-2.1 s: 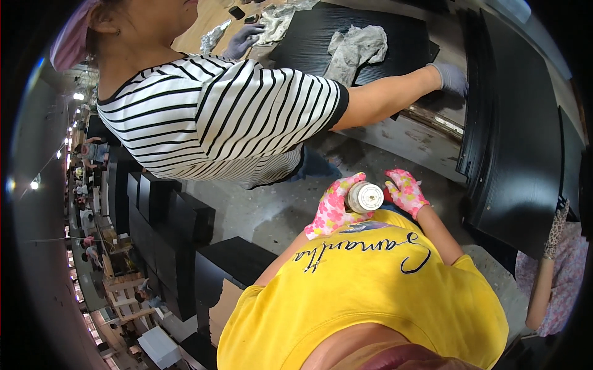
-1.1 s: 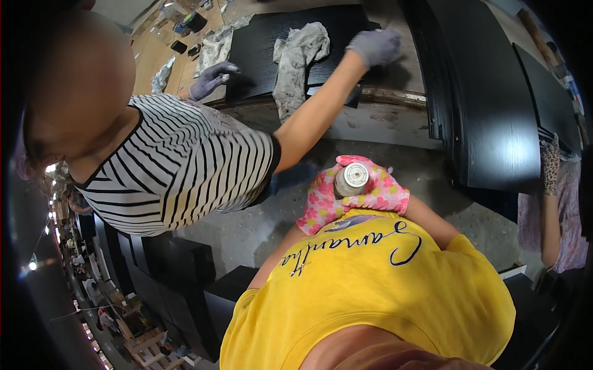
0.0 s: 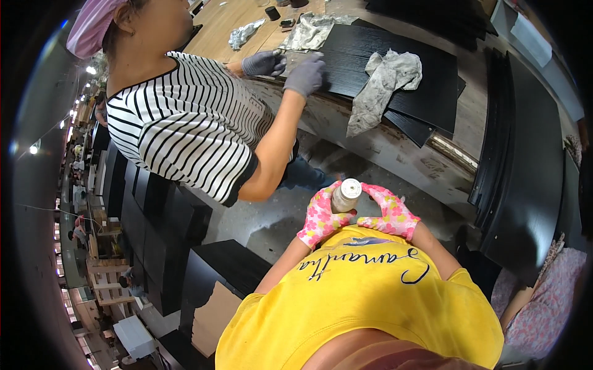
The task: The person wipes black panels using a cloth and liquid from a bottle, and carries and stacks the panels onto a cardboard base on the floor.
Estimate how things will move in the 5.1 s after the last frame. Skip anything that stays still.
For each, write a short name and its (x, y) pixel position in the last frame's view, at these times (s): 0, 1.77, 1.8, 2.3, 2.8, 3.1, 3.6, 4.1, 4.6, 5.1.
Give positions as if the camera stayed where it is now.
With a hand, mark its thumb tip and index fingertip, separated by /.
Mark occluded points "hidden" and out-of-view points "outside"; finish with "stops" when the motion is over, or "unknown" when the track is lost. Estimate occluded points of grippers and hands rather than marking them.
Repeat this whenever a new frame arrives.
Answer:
small bottle with white cap: (346, 195) (378, 201) (379, 202) (397, 206) (389, 194) (371, 189) (315, 201) (339, 194) (316, 206) (346, 205)
left hand: (354, 215)/(340, 185) (379, 220)/(372, 190) (380, 220)/(373, 189) (404, 225)/(393, 194) (390, 215)/(384, 181) (377, 210)/(371, 181) (331, 215)/(311, 195) (346, 211)/(333, 187) (332, 221)/(314, 200) (358, 223)/(348, 194)
right hand: (362, 224)/(363, 187) (387, 218)/(388, 190) (388, 218)/(388, 190) (396, 227)/(397, 189) (391, 219)/(394, 182) (378, 218)/(377, 183) (380, 179)/(378, 156) (381, 185)/(378, 166) (361, 203)/(354, 179) (348, 229)/(339, 181)

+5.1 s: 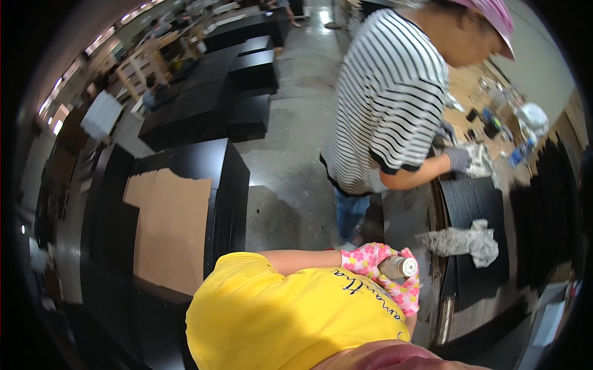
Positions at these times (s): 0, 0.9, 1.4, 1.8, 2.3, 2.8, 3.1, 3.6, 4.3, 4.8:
small bottle with white cap: (398, 267) (487, 332) (493, 311) (493, 311) (493, 311) (493, 311) hidden hidden hidden hidden
left hand: (386, 284)/(399, 263) (358, 253)/(361, 241) (343, 245)/(342, 236) (333, 246)/(329, 241) (280, 174)/(288, 185) (256, 100)/(269, 112) (258, 71)/(267, 83) (338, 11)/(339, 20) (371, 5)/(374, 14) (357, 6)/(362, 10)
right hand: (381, 280)/(407, 252) (485, 322)/(492, 336) (459, 318)/(462, 326) (399, 258)/(399, 256) (337, 192)/(340, 188) (342, 99)/(344, 97) (377, 62)/(380, 61) (442, 32)/(451, 38) (437, 30)/(439, 37) (422, 25)/(422, 33)

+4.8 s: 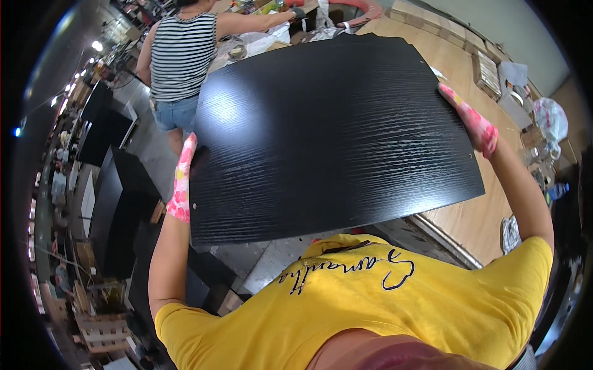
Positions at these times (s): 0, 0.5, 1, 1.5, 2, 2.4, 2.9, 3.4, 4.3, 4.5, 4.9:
thick stack of black panels: (329, 143) (340, 151) (430, 166) (482, 197) (480, 202) (494, 216) (496, 199) (438, 299) outside outside outside
left hand: (194, 131)/(210, 122) (242, 120)/(255, 135) (212, 133)/(225, 123) (401, 241)/(394, 225) (411, 250)/(421, 222) (446, 263)/(443, 208) (455, 247)/(427, 185) (378, 323)/(375, 295) outside outside outside
right hand: (443, 87)/(428, 96) (443, 94)/(430, 102) (517, 151)/(504, 145) (537, 216)/(536, 194) (524, 195)/(519, 186) unknown

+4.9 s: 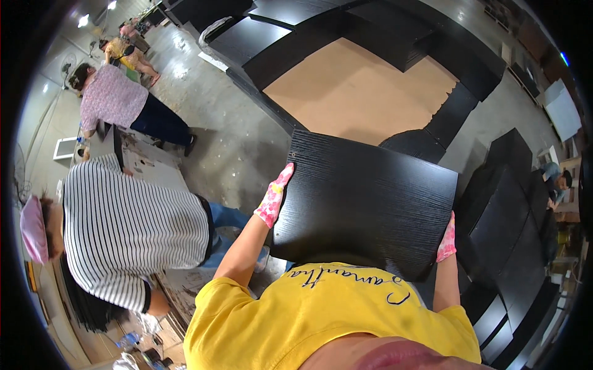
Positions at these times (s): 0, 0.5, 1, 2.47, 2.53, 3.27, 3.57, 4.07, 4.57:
thick stack of black panels: (365, 203) (278, 90) (333, 18) (349, 36) (349, 37) (347, 17) (353, 14) (347, 15) (338, 28)
left hand: (288, 166)/(299, 167) (284, 108)/(298, 115) (305, 62)/(314, 75) (316, 66)/(314, 72) (321, 77)/(322, 87) (327, 69)/(331, 85) (323, 64)/(329, 76) stops
right hand: (452, 209)/(435, 203) (430, 178)/(414, 171) (413, 145)/(400, 140) (412, 106)/(404, 104) (412, 105)/(405, 104) (411, 112)/(403, 118) (394, 103)/(385, 106) (385, 115)/(375, 121) (390, 129)/(378, 133)

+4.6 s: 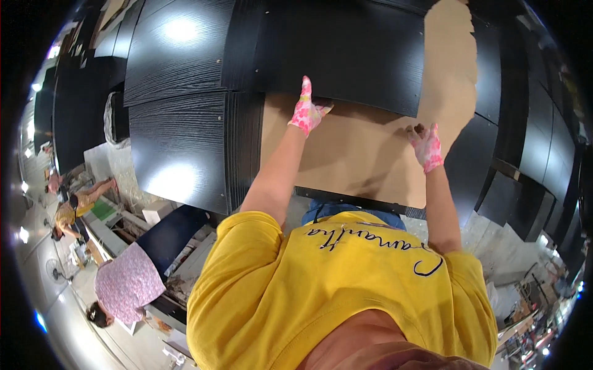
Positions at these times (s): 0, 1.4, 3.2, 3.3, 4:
thick stack of black panels: (338, 55) hidden hidden (363, 44) (363, 44)
thin stack of black panels: hidden (461, 368) (468, 363) (468, 359) outside
left hand: (306, 78)/(319, 83) (505, 275)/(496, 270) (484, 346)/(483, 345) (478, 353)/(479, 350) (478, 367)/(484, 360)
right hand: (436, 124)/(418, 124) (440, 328)/(435, 324) outside outside (440, 366)/(436, 368)

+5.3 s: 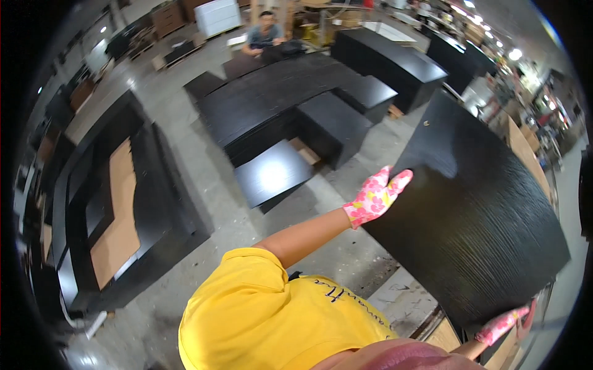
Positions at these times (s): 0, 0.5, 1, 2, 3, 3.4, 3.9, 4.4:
thin stack of black panels: (473, 217) (196, 224) (126, 261) (80, 291) (71, 286) (73, 284) stops
left hand: (406, 176)/(387, 168) (152, 237)/(168, 244) (103, 294)/(116, 301) (71, 305)/(77, 311) (63, 293)/(67, 298) (68, 299)/(71, 300) (68, 298)/(71, 298) (72, 313)/(76, 310)
right hand: (525, 307)/(527, 299) (286, 179)/(305, 187) (156, 202)/(173, 205) (86, 262)/(97, 269) (76, 265)/(84, 263) (84, 278)/(88, 272) (84, 275)/(88, 269) (87, 287)/(93, 282)

